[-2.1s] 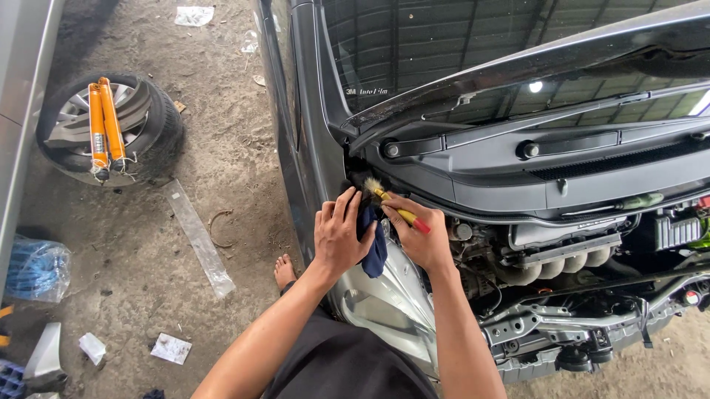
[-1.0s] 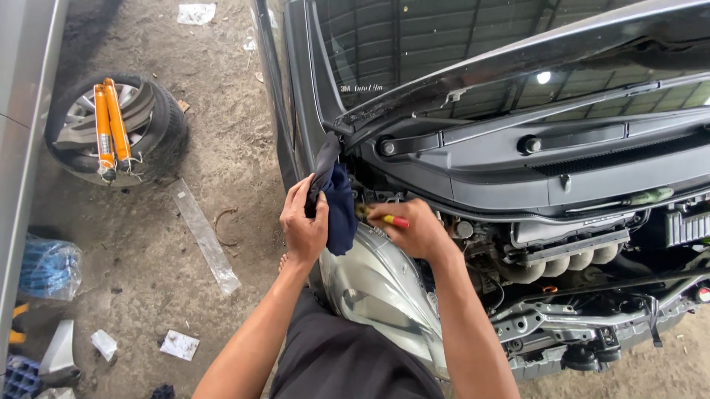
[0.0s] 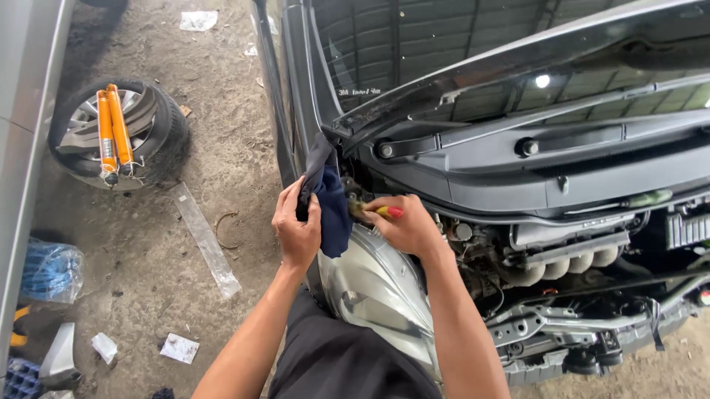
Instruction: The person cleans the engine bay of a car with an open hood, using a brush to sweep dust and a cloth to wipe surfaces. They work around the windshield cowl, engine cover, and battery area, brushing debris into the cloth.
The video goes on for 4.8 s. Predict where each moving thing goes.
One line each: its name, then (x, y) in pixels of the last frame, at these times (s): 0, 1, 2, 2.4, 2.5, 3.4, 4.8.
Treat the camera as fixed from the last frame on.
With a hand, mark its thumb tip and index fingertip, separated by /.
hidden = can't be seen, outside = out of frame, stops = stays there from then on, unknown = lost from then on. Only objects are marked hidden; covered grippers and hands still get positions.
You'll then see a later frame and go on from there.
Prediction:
yellow paintbrush with red tip: (375, 211) (427, 237) (448, 252) (455, 258) (451, 263) (456, 272) (461, 280)
dark navy and grey cloth: (331, 202) (363, 219) (372, 231) (377, 237) (386, 241) (403, 242) (420, 249)
left hand: (311, 196)/(305, 177) (371, 211)/(358, 186) (367, 232)/(373, 219) (371, 234)/(378, 221) (381, 244)/(393, 232) (407, 247)/(417, 237) (426, 259)/(433, 249)
right hand: (371, 222)/(364, 215) (420, 243)/(416, 232) (434, 255)/(432, 247) (440, 257)/(441, 252) (444, 263)/(443, 259) (440, 270)/(443, 265) (447, 286)/(447, 280)

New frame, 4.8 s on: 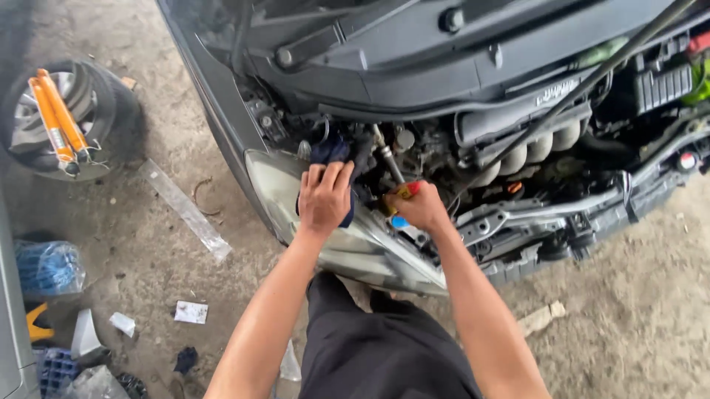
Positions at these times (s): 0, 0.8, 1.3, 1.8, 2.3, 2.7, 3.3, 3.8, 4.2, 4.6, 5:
yellow paintbrush with red tip: (402, 194) (403, 195) (402, 191) (406, 209) (419, 238) (411, 220) (416, 228) (448, 252) (459, 255) (462, 254) (460, 249)
dark navy and grey cloth: (338, 166) (344, 170) (342, 168) (343, 169) (347, 174) (350, 175) (329, 186) (348, 180) (347, 193) (337, 192) (339, 198)
left hand: (346, 176)/(352, 163) (351, 179)/(354, 168) (349, 179)/(353, 167) (350, 179)/(354, 167) (355, 183)/(359, 172) (356, 185)/(361, 174) (367, 196)/(366, 201) (392, 207)/(375, 207) (389, 223)/(381, 216) (395, 215)/(372, 207) (395, 215)/(376, 209)
right hand: (387, 203)/(389, 197) (389, 200)/(391, 195) (388, 197)/(392, 198) (394, 216)/(393, 213) (412, 243)/(406, 231) (395, 223)/(392, 216) (407, 225)/(408, 214) (444, 245)/(442, 238) (455, 253)/(450, 245) (459, 253)/(453, 245) (457, 246)/(450, 239)

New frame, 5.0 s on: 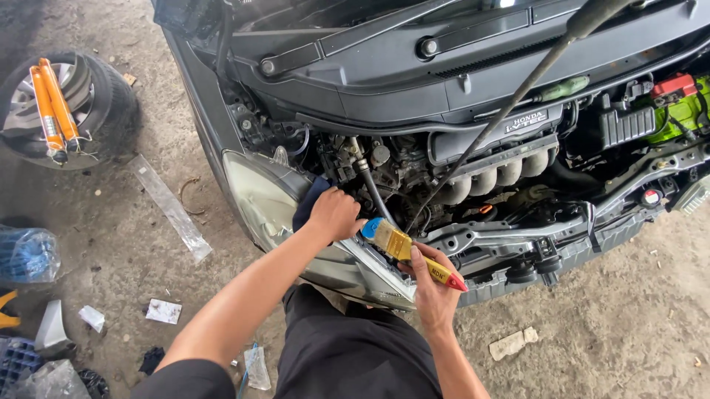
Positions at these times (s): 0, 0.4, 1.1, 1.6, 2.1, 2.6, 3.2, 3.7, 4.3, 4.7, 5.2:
yellow paintbrush with red tip: (417, 256) (452, 256) (468, 213) (393, 173) (399, 186) (415, 222) (410, 225) (415, 206) (391, 165) (455, 204) (495, 218)
dark navy and grey cloth: (314, 199) (312, 199) (319, 206) (325, 211) (325, 207) (325, 209) (324, 210) (322, 210) (323, 207) (351, 187) (366, 210)
left hand: (366, 221)/(350, 214) (360, 215)/(355, 205) (366, 219)/(361, 207) (369, 204)/(360, 192) (366, 202)/(359, 191) (367, 203)/(359, 191) (367, 206)/(359, 194) (366, 205)/(358, 194) (366, 203)/(360, 194) (384, 170)/(379, 163) (402, 218)/(397, 216)
right hand: (414, 252)/(410, 246) (452, 255)/(454, 250) (457, 203)/(461, 200) (388, 180)/(378, 169) (396, 191)/(386, 188) (418, 225)/(406, 225) (415, 230)/(403, 228) (412, 212)/(407, 207) (390, 168)/(382, 165) (448, 212)/(442, 204) (487, 218)/(483, 213)

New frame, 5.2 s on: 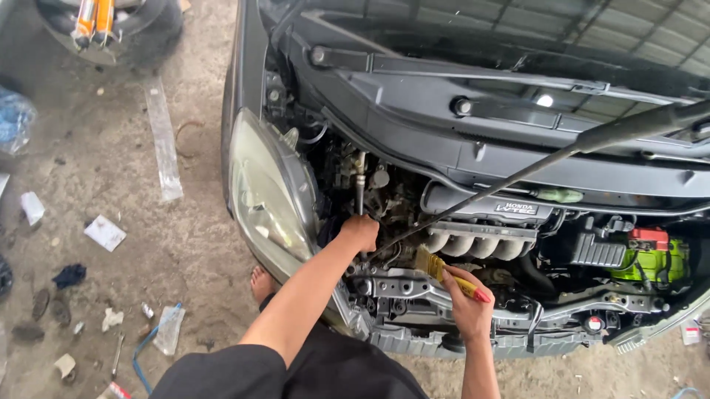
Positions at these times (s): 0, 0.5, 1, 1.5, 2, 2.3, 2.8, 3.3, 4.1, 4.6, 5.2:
yellow paintbrush with red tip: (450, 277) (451, 281) (453, 285) (454, 299) (467, 305) (464, 251) (519, 248) (547, 238) (467, 213) (547, 228) (578, 239)
dark navy and grey cloth: (342, 222) (343, 214) (354, 224) (358, 204) (353, 226) (374, 284) (407, 314) (453, 230) (458, 231) stops
left hand: (371, 243)/(367, 240) (368, 234)/(363, 234) (370, 246)/(368, 250) (358, 190)/(351, 197) (342, 216)/(341, 221) (353, 272)/(353, 282) (405, 299)/(400, 293) (462, 243)/(445, 222) (446, 264)/(444, 249) (460, 264)/(461, 233) (458, 263)/(459, 232)
right hand: (444, 274)/(442, 269) (445, 280)/(444, 274) (448, 287)/(445, 275) (448, 298)/(445, 289) (463, 306)/(461, 297) (462, 252)/(462, 244) (512, 247)/(516, 242) (540, 240)/(544, 232) (466, 211)/(467, 206) (548, 226)/(556, 225) (575, 237)/(580, 235)

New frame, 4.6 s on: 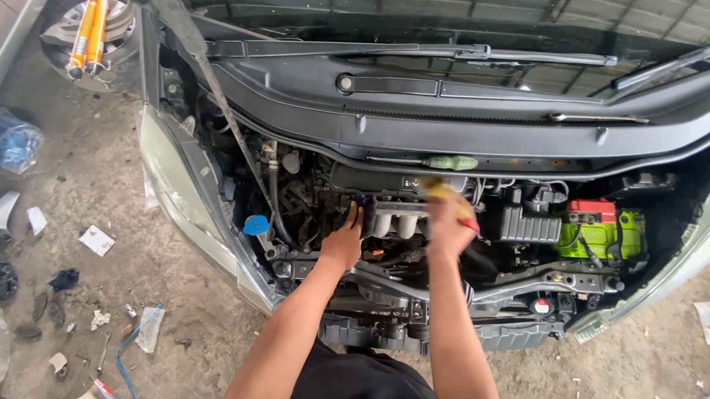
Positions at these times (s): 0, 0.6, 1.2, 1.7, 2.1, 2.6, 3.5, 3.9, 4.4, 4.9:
yellow paintbrush with red tip: (449, 201) (475, 208) (439, 205) (367, 192) (407, 204) (376, 192) (437, 206) (453, 212) (436, 212) (422, 205)
left hand: (356, 240)/(361, 210) (356, 240)/(360, 210) (351, 241)/(358, 209) (359, 239)/(362, 221) (356, 242)/(358, 226) (356, 245)/(357, 233) (353, 244)/(363, 213) (353, 244)/(362, 214) stops
right hand: (450, 199)/(458, 197) (472, 207)/(477, 204) (439, 204)/(440, 200) (362, 198)/(362, 191) (401, 210)/(399, 200) (368, 195)/(368, 185) (434, 208)/(438, 201) (449, 213)/(454, 208) (428, 211)/(431, 201) (417, 208)/(418, 202)

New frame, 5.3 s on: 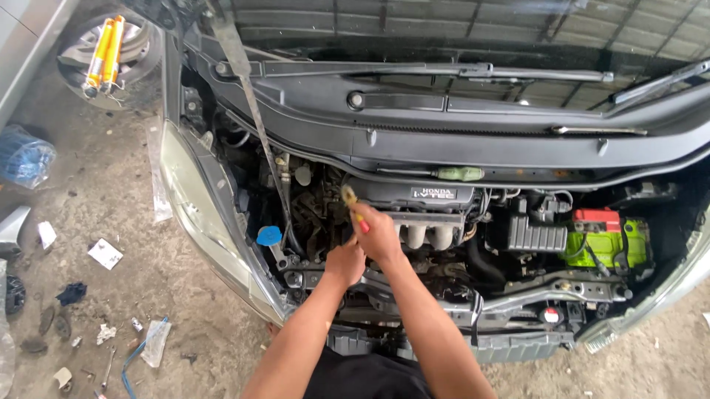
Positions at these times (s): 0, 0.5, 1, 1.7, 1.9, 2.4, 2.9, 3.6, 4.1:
yellow paintbrush with red tip: (355, 208) (504, 253) (504, 298) (483, 287) (482, 284) (485, 259) (478, 244) (395, 223) (377, 225)
dark navy and grey cloth: (354, 210) (337, 201) (386, 195) (429, 202) (446, 200) (437, 201) (429, 203) (356, 242) (348, 263)
left hand: (365, 253)/(365, 247) (331, 204)/(319, 195) (402, 213)/(390, 187) (435, 221)/(454, 197) (460, 212)/(479, 192) (467, 214)/(476, 192) (448, 218)/(460, 199) (358, 264)/(357, 243) (366, 283)/(368, 261)
right hand: (350, 216)/(347, 207) (495, 257)/(498, 251) (501, 298)/(501, 293) (480, 289)/(479, 281) (482, 284)/(480, 278) (486, 258)/(482, 253) (475, 242)/(474, 237) (394, 231)/(393, 224) (370, 230)/(369, 221)

